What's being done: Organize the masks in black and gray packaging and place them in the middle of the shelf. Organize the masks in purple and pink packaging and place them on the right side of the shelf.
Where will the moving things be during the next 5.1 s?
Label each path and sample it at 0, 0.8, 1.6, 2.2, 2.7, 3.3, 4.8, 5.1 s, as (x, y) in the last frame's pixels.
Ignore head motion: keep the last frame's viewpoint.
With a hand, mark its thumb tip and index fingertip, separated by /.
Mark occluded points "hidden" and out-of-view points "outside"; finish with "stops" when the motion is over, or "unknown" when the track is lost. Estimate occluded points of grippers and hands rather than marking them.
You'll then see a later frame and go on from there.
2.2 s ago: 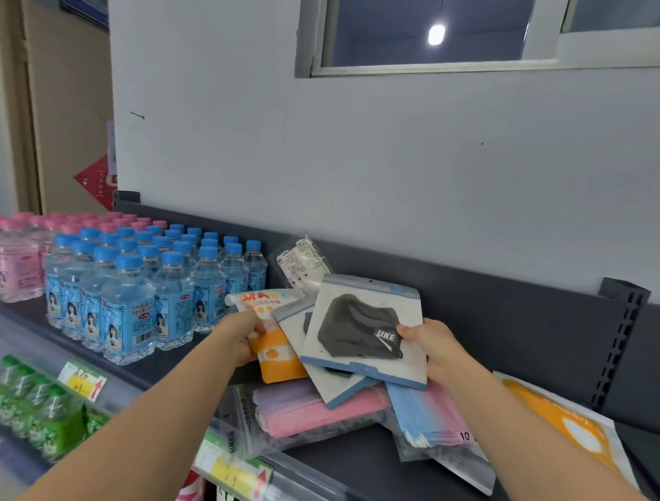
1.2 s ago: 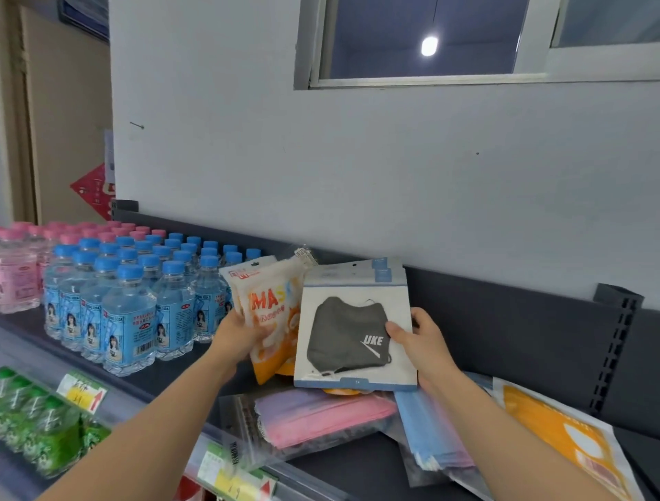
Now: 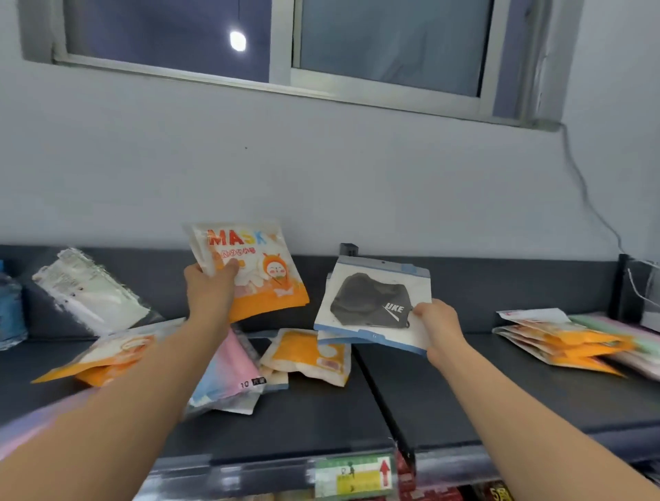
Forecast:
black mask packs in gray-blue packaging: (373, 307) (457, 357) (447, 355) stops
bunch of orange mask packs: (251, 269) (466, 292) (577, 291) (589, 311) (599, 314) (604, 318) hidden hidden
blue and pink mask pack: (225, 372) (225, 372) (225, 372) (225, 372) (225, 372) (225, 372) (178, 325) (138, 338)
purple and pink mask pack: (31, 426) (31, 426) (31, 426) (31, 426) (31, 426) (31, 426) (2, 370) (35, 325)
left hand: (232, 259)/(213, 264) (440, 284)/(425, 288) (535, 285)/(519, 292) (557, 298)/(538, 306) (548, 296)/(518, 304) (440, 330)/(428, 345) (2, 340)/outside (49, 297)/(22, 315)
right hand: (417, 312)/(411, 303) (515, 345)/(510, 342) (597, 326)/(585, 321) (617, 312)/(620, 315) (630, 295)/(625, 295) (487, 322)/(478, 316) (177, 331)/(202, 320) (155, 337)/(165, 328)

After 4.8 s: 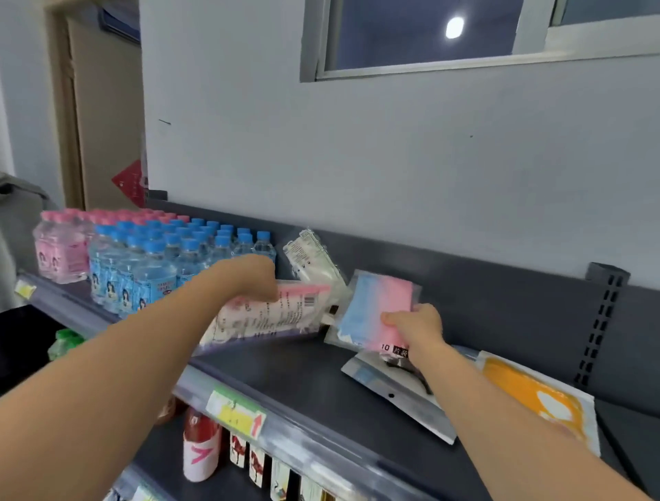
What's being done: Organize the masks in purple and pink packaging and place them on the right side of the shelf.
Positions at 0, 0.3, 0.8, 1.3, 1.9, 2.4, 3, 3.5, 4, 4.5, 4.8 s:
blue and pink mask pack: (375, 312) (337, 313) hidden hidden hidden hidden hidden hidden hidden hidden hidden
purple and pink mask pack: (266, 313) (276, 283) (335, 318) (371, 320) (372, 325) (377, 327) (362, 323) (368, 324) (370, 325) (365, 326) (380, 352)
white face mask pack with green label: (313, 264) (313, 264) (313, 264) (313, 264) (313, 264) (313, 264) (313, 264) (318, 271) (319, 272) (359, 256) (385, 325)
orange mask pack: (304, 318) (304, 318) (269, 306) (304, 312) (312, 321) (333, 331) (298, 329) stops
orange mask pack: (316, 330) (316, 330) (316, 330) (316, 330) (312, 337) (292, 333) (313, 302) stops
left hand: (268, 291)/(261, 295) (296, 265)/(281, 276) (299, 303)/(298, 293) (291, 315)/(287, 323) (313, 308)/(313, 313) (342, 328)/(309, 315) (330, 299)/(312, 280) (303, 262)/(308, 226) (306, 258)/(307, 237) (332, 217)/(329, 218) (382, 333)/(381, 334)
right hand: (376, 319)/(397, 314) (358, 319)/(367, 313) (375, 331)/(375, 323) (414, 336)/(414, 332) (413, 346)/(410, 340) (411, 344)/(407, 337) (402, 338)/(396, 330) (400, 338)/(395, 332) (400, 337)/(395, 331) (400, 338)/(397, 336) (406, 344)/(401, 336)

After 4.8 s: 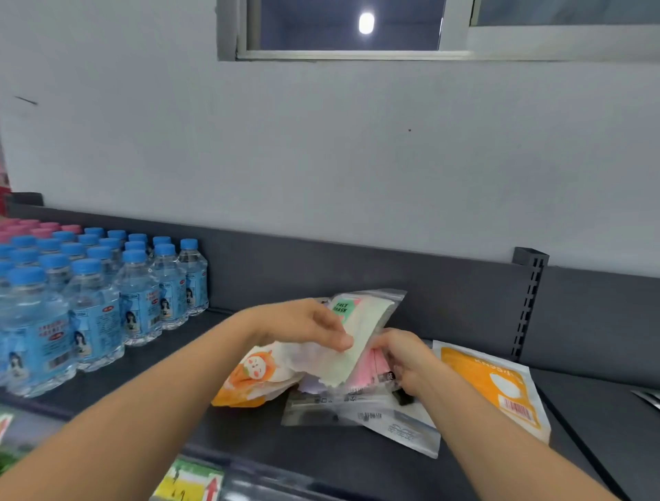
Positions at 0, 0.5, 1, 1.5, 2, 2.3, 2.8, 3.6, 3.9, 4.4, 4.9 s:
purple and pink mask pack: (356, 374) (345, 389) (394, 347) (396, 366) (402, 333) (410, 320) (435, 369) (420, 360) (414, 344) (420, 340) (407, 334)
white face mask pack with green label: (349, 336) (382, 345) (443, 344) (451, 365) (457, 343) (467, 332) (495, 372) (477, 362) (472, 346) (476, 345) (462, 353)
black mask packs in gray-blue packaging: (402, 418) (402, 418) (402, 418) (385, 377) (383, 319) (374, 303) (406, 369) (388, 349) (371, 355) (377, 379) (369, 415)
left hand: (350, 349)/(348, 348) (374, 351)/(360, 327) (338, 345)/(334, 351) (371, 368)/(339, 358) (333, 314)/(332, 306) (325, 296)/(323, 291) (382, 339)/(359, 336) (323, 310)/(346, 296) (314, 282)/(340, 280) (367, 297)/(374, 303) (371, 370)/(325, 332)
right hand: (370, 351)/(363, 343) (377, 326)/(374, 334) (442, 355)/(441, 339) (450, 375)/(443, 365) (451, 362)/(448, 344) (461, 348)/(463, 331) (494, 387)/(489, 375) (477, 375)/(472, 364) (470, 360)/(465, 348) (474, 357)/(471, 347) (461, 367)/(457, 357)

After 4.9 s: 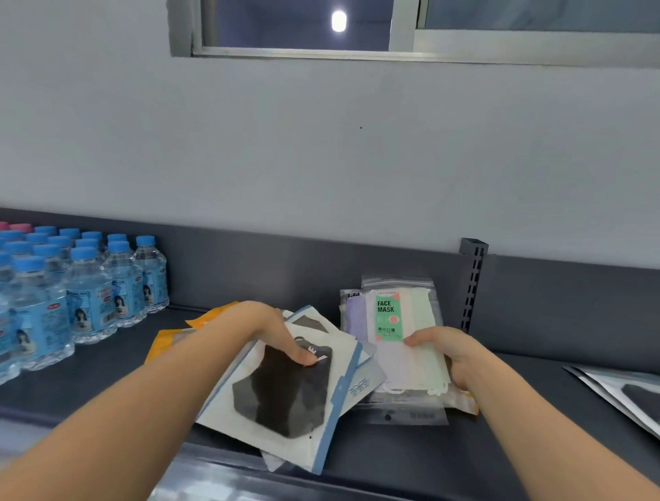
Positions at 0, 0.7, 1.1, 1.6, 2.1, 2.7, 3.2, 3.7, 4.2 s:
purple and pink mask pack: (357, 322) (356, 321) (350, 323) (352, 322) (352, 327) (353, 328) (355, 318) (368, 292) (625, 303)
white face mask pack with green label: (404, 337) (402, 338) (400, 337) (400, 337) (400, 338) (401, 339) (406, 312) (427, 303) (598, 318)
black mask packs in gray-blue packaging: (287, 390) (282, 378) (270, 378) (287, 392) (287, 396) (270, 381) (298, 311) (305, 300) (422, 297)
left hand: (317, 356)/(280, 323) (301, 337)/(325, 303) (292, 368)/(301, 310) (304, 384)/(336, 329) (302, 389)/(336, 338) (296, 365)/(319, 319) (296, 275)/(275, 255) (265, 279)/(270, 272) (385, 277)/(385, 270)
right hand: (404, 350)/(403, 342) (401, 350)/(401, 343) (399, 349)/(399, 341) (399, 351)/(399, 342) (399, 352)/(398, 342) (401, 351)/(400, 342) (402, 323)/(409, 305) (418, 313)/(429, 297) (590, 329)/(594, 311)

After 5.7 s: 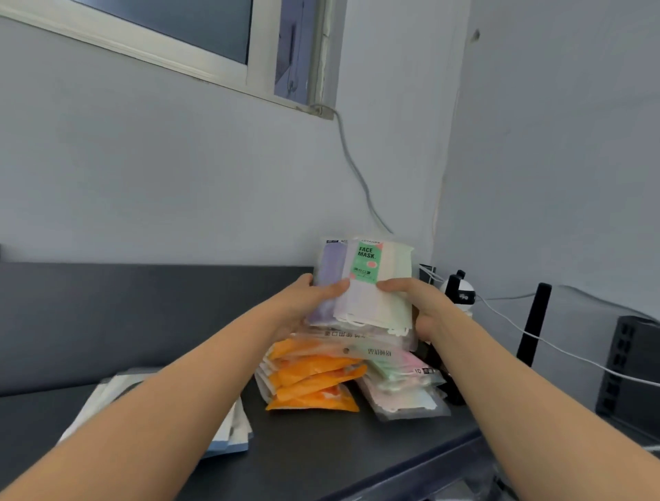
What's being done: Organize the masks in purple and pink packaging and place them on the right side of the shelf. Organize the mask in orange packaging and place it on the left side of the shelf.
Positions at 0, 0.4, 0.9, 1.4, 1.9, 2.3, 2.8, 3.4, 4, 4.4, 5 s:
purple and pink mask pack: (330, 281) (372, 297) (385, 316) (376, 325) (365, 334) (365, 334) hidden hidden hidden hidden hidden
white face mask pack with green label: (375, 284) (376, 283) (382, 294) (383, 304) (376, 315) (367, 328) (374, 354) stops
left hand: (354, 273)/(321, 280) (359, 300)/(352, 291) (378, 314)/(361, 316) (355, 324)/(352, 326) (355, 349)/(348, 319) (348, 329)/(342, 320) (274, 315)/(278, 313) outside unknown
right hand: (375, 294)/(374, 286) (397, 306)/(399, 304) (421, 327)/(404, 315) (427, 336)/(410, 325) (424, 343)/(412, 339) (405, 322)/(404, 330) (338, 316)/(341, 309) (59, 424)/(69, 411) outside outside outside

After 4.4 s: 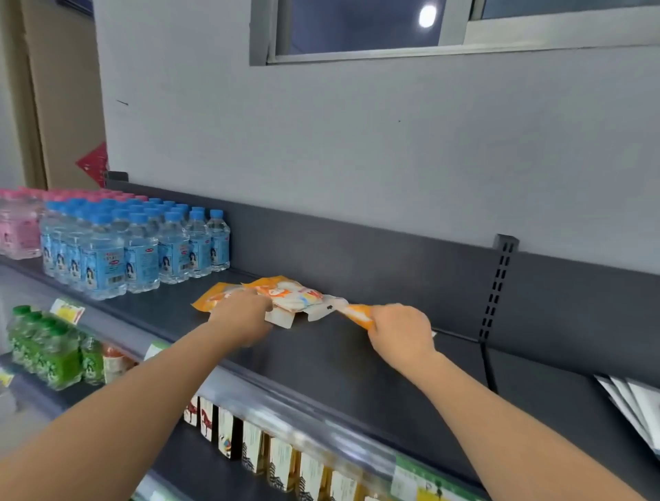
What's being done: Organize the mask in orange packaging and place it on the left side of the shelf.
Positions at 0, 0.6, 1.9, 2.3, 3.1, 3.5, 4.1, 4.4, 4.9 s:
orange mask pack: (361, 315) (327, 234) (294, 259) (265, 307) (251, 318) (246, 316) (320, 303) (438, 309) outside
orange mask pack: (235, 301) (249, 310) (279, 258) (225, 300) (246, 314) (266, 301) (337, 277) (449, 276) outside
orange mask pack: (294, 295) (294, 295) (294, 295) (294, 295) (243, 333) (244, 334) (330, 327) (447, 334) outside
left hand: (271, 321)/(271, 306) (263, 270)/(244, 286) (277, 239)/(260, 237) (227, 278)/(234, 273) (253, 289)/(245, 304) (261, 276)/(243, 290) (312, 264)/(308, 268) (418, 260)/(411, 266) outside
right hand: (378, 318)/(376, 320) (371, 245)/(362, 236) (310, 252)/(319, 254) (300, 304)/(293, 297) (275, 271)/(284, 291) (319, 264)/(323, 305) (351, 291)/(359, 291) (479, 297)/(493, 311) outside

